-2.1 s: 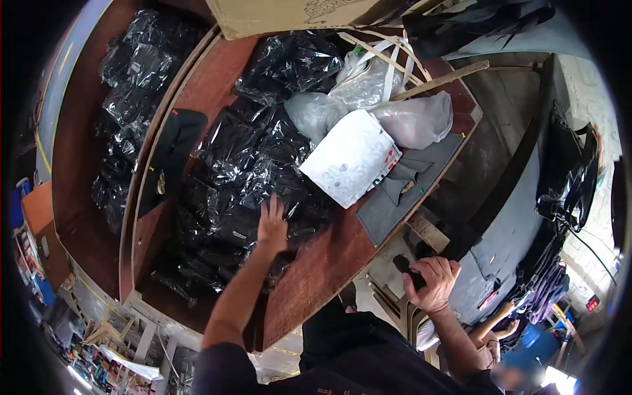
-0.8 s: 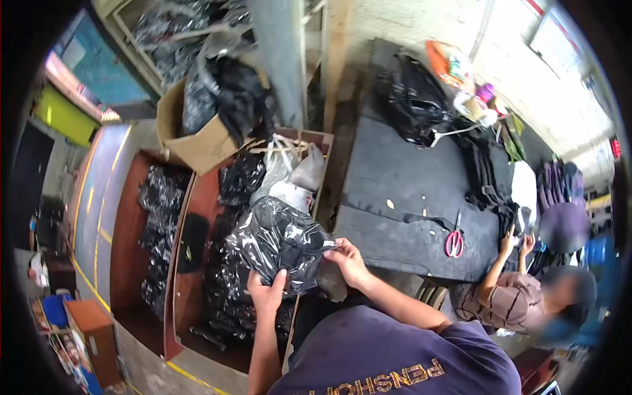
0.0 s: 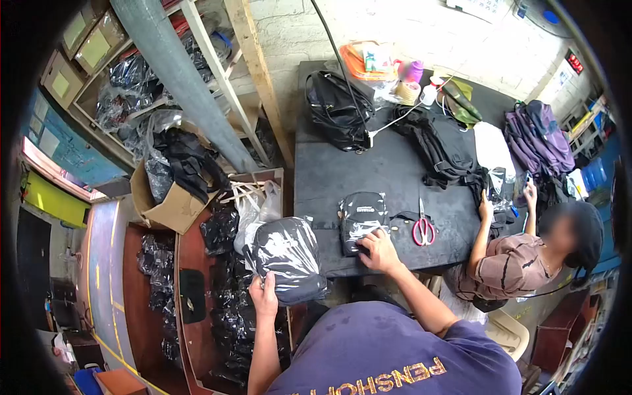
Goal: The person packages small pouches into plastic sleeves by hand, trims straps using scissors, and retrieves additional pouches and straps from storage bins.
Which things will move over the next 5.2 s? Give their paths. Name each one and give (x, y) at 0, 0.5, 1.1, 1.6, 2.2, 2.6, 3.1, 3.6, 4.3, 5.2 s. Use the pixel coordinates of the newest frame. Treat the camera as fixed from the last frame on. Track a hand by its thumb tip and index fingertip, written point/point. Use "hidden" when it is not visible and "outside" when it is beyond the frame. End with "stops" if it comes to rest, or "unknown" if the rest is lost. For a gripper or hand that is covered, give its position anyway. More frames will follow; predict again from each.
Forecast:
bunch of plastic-wrapped black pouches: (286, 257) (326, 239) (275, 264) (364, 224) (371, 222) (360, 224) stops
bunch of plastic-wrapped black pouches: hidden hidden hidden hidden hidden hidden (237, 315) (237, 307) (221, 291) (302, 222)
left hand: (268, 271)/(274, 273) (303, 252)/(308, 253) (264, 263)/(254, 244) (318, 243)/(324, 225) (348, 229)/(343, 218) (301, 265)/(294, 255) (258, 323)/(252, 314) (245, 310)/(238, 303) (214, 304)/(215, 300) (288, 248)/(284, 248)
right hand: (362, 252)/(360, 240) (362, 231)/(365, 208) (374, 234)/(378, 231) (388, 215)/(383, 226) (381, 225)/(394, 209) (318, 239)/(319, 211) (271, 270)/(270, 259) (274, 264)/(273, 256) (274, 262)/(276, 255) (403, 176)/(394, 167)

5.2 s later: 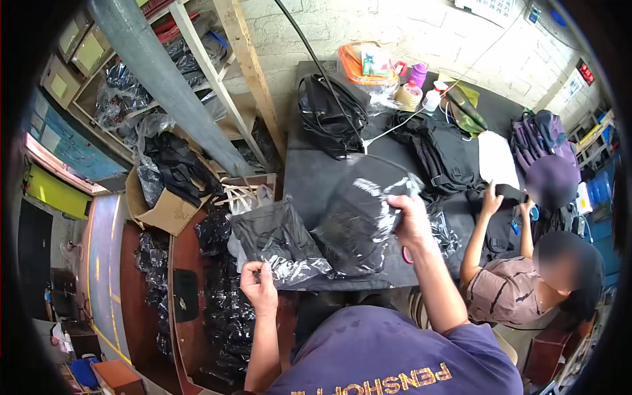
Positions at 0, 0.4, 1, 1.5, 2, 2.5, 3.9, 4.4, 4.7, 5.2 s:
long black fabric strap: hidden hidden hidden hidden hidden hidden (360, 244) (358, 231) (355, 229) (352, 243)
bunch of plastic-wrapped black pouches: (347, 239) (347, 239) (347, 239) (347, 239) (348, 258) (352, 248) (356, 242) (357, 237) (352, 239) (352, 254)
bunch of plastic-wrapped black pouches: (279, 242) (257, 221) (347, 226) (357, 228) (357, 228) (358, 224) (361, 234) (360, 232) (354, 237) (354, 251)
left hand: (267, 266)/(262, 265) (242, 237)/(228, 217) (298, 226)/(316, 219) (337, 238)/(321, 219) (350, 229)/(333, 212) (350, 234)/(325, 217) (362, 245)/(361, 232) (355, 244)/(357, 234) (350, 239)/(349, 236) (347, 241)/(347, 248)
right hand: (388, 201)/(379, 188) (361, 265)/(350, 267) (395, 219)/(376, 213) (377, 259)/(383, 239) (366, 220)/(386, 207) (364, 222)/(386, 206) (363, 254)/(370, 253) (362, 233)/(366, 237) (366, 214)/(366, 213) (359, 243)/(360, 236)

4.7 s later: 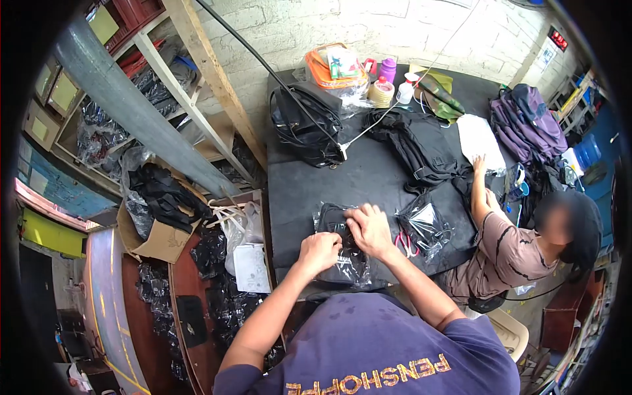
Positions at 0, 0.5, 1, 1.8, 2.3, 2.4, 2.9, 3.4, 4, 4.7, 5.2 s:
pink-handled scissors: (405, 241) (405, 241) (405, 241) (405, 241) (405, 241) (405, 241) (405, 241) (405, 241) (405, 241) (399, 246) (359, 264)
long black fabric strap: (343, 235) (340, 247) (330, 258) (334, 255) (331, 262) (334, 257) (326, 262) (329, 259) stops
bunch of plastic-wrapped black pouches: (342, 245) (344, 259) (339, 256) (337, 254) (331, 255) (337, 254) (337, 256) (334, 255) (331, 254) (337, 256) (337, 256)
bunch of plastic-wrapped black pouches: (342, 245) (344, 259) (340, 257) (337, 254) (331, 255) (337, 254) (337, 256) (334, 255) (331, 255) (337, 256) (337, 256)
left hand: (339, 246)/(338, 242) (336, 248)/(337, 255) (335, 246)/(332, 251) (317, 251)/(314, 252) (327, 256)/(331, 260) (334, 258)/(338, 260) (325, 257)/(326, 261) (330, 256)/(328, 254) (322, 258)/(323, 256) (318, 254)/(312, 251) (325, 252)/(317, 250)
right hand: (350, 220)/(351, 218) (347, 249)/(347, 243) (339, 262)/(347, 260) (357, 268)/(364, 268) (344, 275)/(351, 271) (332, 258)/(335, 258) (334, 261)/(333, 256) (334, 256)/(336, 250) (332, 260)/(335, 252) (398, 255)/(405, 253) (362, 270)/(373, 252)

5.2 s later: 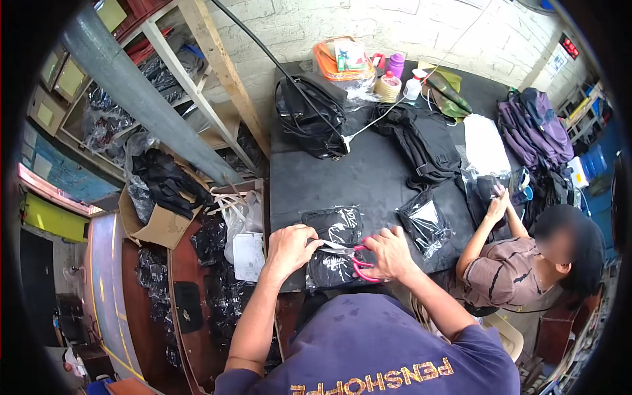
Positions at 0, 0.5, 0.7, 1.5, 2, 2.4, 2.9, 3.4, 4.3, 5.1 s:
pink-handled scissors: (355, 257) (386, 230) (390, 227) stops
long black fabric strap: (324, 246) (240, 278) (252, 318) (210, 345) (308, 255) (363, 216) stops
bunch of plastic-wrapped black pouches: (334, 247) (334, 247) (333, 250) (121, 319) hidden hidden hidden hidden hidden hidden
bunch of plastic-wrapped black pouches: (334, 247) (334, 247) (333, 250) (121, 319) hidden hidden hidden hidden hidden hidden
single plastic-wrapped black pouch: (425, 222) (425, 222) (425, 222) (425, 222) (425, 222) (422, 222) (454, 191) (334, 228) stops
left hand: (321, 243)/(313, 240) (236, 278)/(241, 283) (253, 311)/(258, 314) (228, 338)/(231, 335) (256, 279)/(257, 277) (310, 251)/(306, 226) (310, 261)/(301, 240) (291, 274)/(279, 260) (269, 365)/(265, 357) (268, 356)/(264, 353)
right hand: (358, 263)/(370, 246) (384, 239)/(390, 230) (361, 238)/(364, 235) (218, 341)/(213, 336) (389, 214)/(390, 213) (428, 216)/(445, 207) (450, 206)/(458, 194) (355, 234)/(348, 231) (271, 344)/(271, 340) (272, 343)/(272, 337)

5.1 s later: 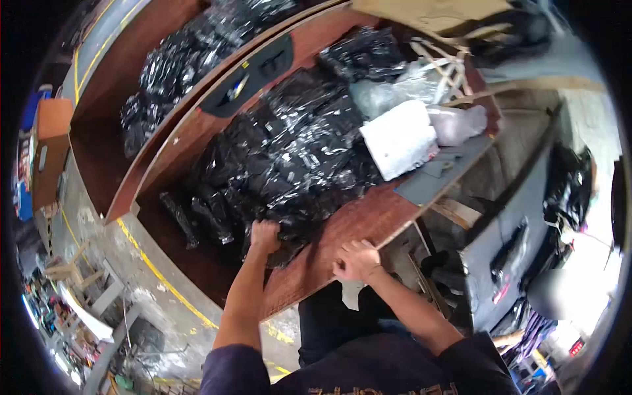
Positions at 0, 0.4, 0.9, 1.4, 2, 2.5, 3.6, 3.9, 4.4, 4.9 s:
bunch of plastic-wrapped black pouches: (281, 237) (362, 282) (531, 333) (541, 255) (556, 277) (571, 233) (528, 264) (518, 262) stops
left hand: (277, 242)/(275, 232) (341, 324)/(356, 321) (525, 358)/(526, 360) (546, 269)/(552, 251) (558, 261)/(554, 243) (580, 243)/(579, 225) (538, 267)/(535, 244) (527, 259)/(526, 236) (531, 248)/(530, 230) (328, 180)/(326, 180)
right hand: (337, 262)/(342, 253) (425, 258)/(393, 257) (545, 326)/(556, 298) (521, 267)/(515, 269) (553, 315)/(558, 308) (522, 290)/(540, 279) (543, 275)/(531, 271) (534, 277)/(522, 270) (537, 310)/(547, 295) (458, 240)/(471, 224)

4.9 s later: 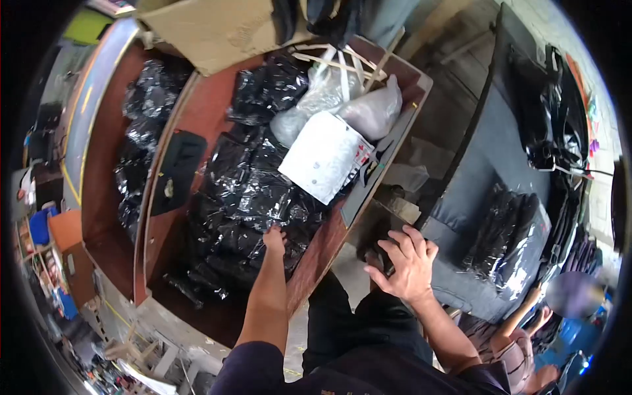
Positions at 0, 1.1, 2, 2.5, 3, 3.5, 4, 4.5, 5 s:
long black fabric strap: hidden hidden (520, 251) (529, 269) (507, 241) (506, 234) (525, 266) (509, 272) (512, 265)
bunch of plastic-wrapped black pouches: (276, 237) (541, 253) (502, 234) (502, 234) (502, 234) (502, 234) (503, 257) (490, 264) (483, 261)
left hand: (277, 224)/(277, 223) (532, 351)/(549, 328) (534, 285)/(555, 250) (529, 283)/(549, 245) (477, 218)/(497, 182) (524, 240)/(511, 238) (531, 276)/(526, 269) (511, 291)/(512, 284) (519, 253)/(510, 263)
right hand: (371, 266)/(385, 242) (546, 356)/(561, 328) (532, 260)/(533, 254) (543, 279)/(535, 276) (522, 249)/(516, 251) (519, 248)/(514, 249) (547, 282)/(538, 279) (532, 275)/(526, 273) (539, 287)/(539, 277)

